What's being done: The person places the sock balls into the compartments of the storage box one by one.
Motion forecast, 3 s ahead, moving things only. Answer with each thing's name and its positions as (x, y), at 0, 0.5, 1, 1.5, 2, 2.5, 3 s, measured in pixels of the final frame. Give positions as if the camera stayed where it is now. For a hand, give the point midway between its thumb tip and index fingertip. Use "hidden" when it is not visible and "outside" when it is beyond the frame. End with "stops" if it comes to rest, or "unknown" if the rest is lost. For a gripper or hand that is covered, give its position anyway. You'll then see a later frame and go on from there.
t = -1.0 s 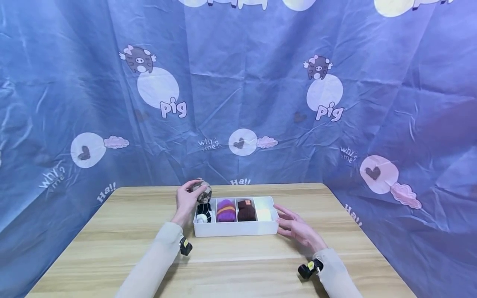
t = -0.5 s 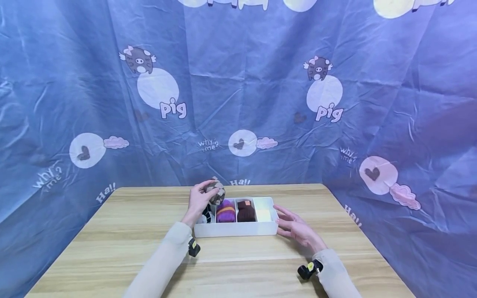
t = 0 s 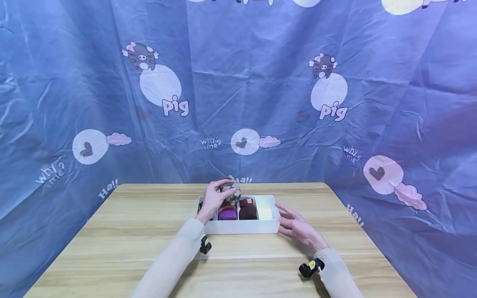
gray-brown patterned sock ball: (232, 194) (244, 197) (259, 202) (266, 206) (266, 209) stops
left hand: (237, 186) (251, 191) (269, 197) (278, 201) (280, 211) (274, 205) (268, 206)

